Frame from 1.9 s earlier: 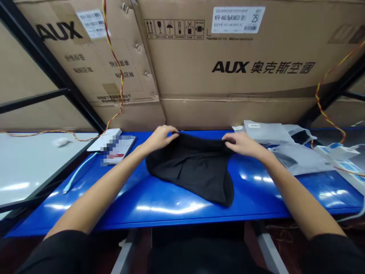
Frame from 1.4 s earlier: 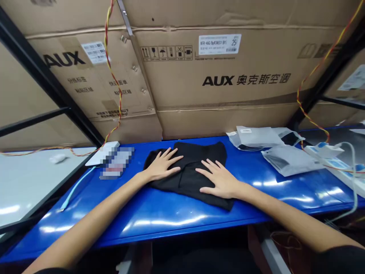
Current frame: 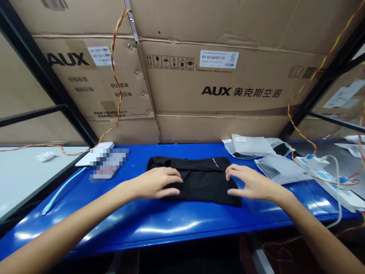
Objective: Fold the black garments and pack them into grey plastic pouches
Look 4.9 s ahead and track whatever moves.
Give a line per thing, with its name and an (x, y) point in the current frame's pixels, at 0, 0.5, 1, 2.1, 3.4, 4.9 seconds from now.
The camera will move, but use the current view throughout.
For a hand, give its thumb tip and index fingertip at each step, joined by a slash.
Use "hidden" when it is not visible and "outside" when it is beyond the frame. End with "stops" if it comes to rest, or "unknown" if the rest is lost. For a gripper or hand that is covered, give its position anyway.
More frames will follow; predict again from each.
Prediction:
black fabric garment: (195, 180) (197, 167) (198, 170) (211, 168) (198, 166) (204, 165)
left hand: (179, 191)/(184, 184) (180, 163)/(181, 160) (163, 168)/(151, 168) (195, 158)/(199, 158) (189, 161)/(184, 162) (208, 160)/(205, 156)
right hand: (230, 189)/(227, 182) (228, 164)/(222, 164) (167, 181)/(174, 157) unknown

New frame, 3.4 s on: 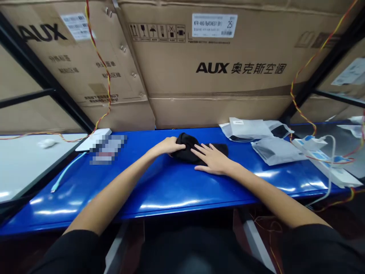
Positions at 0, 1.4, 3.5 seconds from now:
black fabric garment: (194, 151) (199, 149) (204, 169)
grey plastic pouch: (249, 128) (249, 128) (183, 147)
left hand: (185, 146)/(180, 147) (203, 145)/(201, 142) (181, 154)/(179, 159)
right hand: (195, 171)/(192, 151) (206, 151)/(206, 146) (204, 157)/(201, 156)

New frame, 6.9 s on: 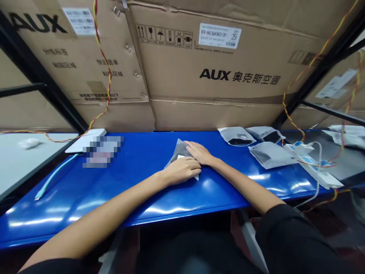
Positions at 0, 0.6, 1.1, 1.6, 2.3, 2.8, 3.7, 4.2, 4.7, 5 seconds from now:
grey plastic pouch: (182, 156) (204, 146) (240, 129) stops
grey plastic pouch: (271, 155) (271, 155) (271, 155) (268, 153) (205, 152) (188, 145) (190, 143) (218, 131) (236, 132) (250, 133)
black fabric garment: hidden hidden hidden hidden (202, 157) (192, 148) (174, 133) (160, 139) (174, 152) (188, 162)
left hand: (199, 172)/(201, 172) (207, 154)/(215, 157) (203, 170)/(211, 168) (203, 169)/(210, 168) (198, 159)/(199, 158) (184, 142)/(186, 143) (183, 139)/(180, 135) (162, 134)/(160, 135) (175, 145)/(171, 144) (191, 140)/(193, 135)
right hand: (187, 148)/(184, 143) (205, 151)/(199, 140) (250, 136)/(242, 123) (257, 154)/(268, 144) (218, 157)/(206, 150) (193, 147)/(191, 144) (200, 142)/(207, 146) (227, 125)/(236, 131) unknown

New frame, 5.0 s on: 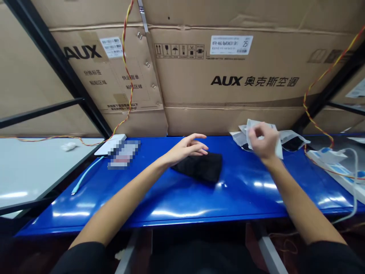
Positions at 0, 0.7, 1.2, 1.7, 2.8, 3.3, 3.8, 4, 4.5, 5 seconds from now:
grey plastic pouch: (265, 139) (256, 154) (255, 155) hidden (291, 169) stops
black fabric garment: (200, 167) (207, 168) (212, 169) (206, 177) (189, 166) (190, 166) (211, 173) (208, 173) (203, 177) (203, 171)
left hand: (203, 144)/(204, 139) (193, 167)/(187, 165) (182, 165)/(176, 165) (174, 202)/(177, 202) (174, 145)/(172, 145) (167, 174)/(167, 176) (207, 181)/(209, 180) (193, 158)/(195, 147) (182, 154)/(178, 149) (192, 146)/(190, 146)
right hand: (250, 131)/(252, 136) (220, 164)/(223, 163) (263, 159)/(268, 151) unknown

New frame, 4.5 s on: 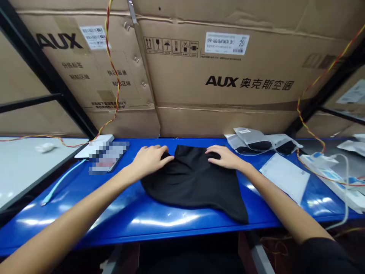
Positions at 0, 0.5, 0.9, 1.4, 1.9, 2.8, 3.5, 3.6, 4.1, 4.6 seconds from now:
black fabric garment: (197, 181) (197, 174) (198, 178) (198, 172) (200, 167) (207, 163) (206, 161) (205, 161) (188, 157) (210, 153)
left hand: (175, 157)/(171, 151) (186, 148)/(184, 147) (184, 170)/(183, 169) (176, 173)/(180, 173) (183, 164)/(176, 159) (195, 147)/(191, 142) (196, 152)/(194, 152) (197, 156)/(195, 155) (174, 148)/(173, 142) (216, 165)/(215, 150)
right hand: (210, 159)/(206, 151) (226, 147)/(220, 147) (223, 176)/(222, 174) (235, 178)/(228, 178) (187, 172)/(186, 157) (178, 177)/(183, 158) unknown

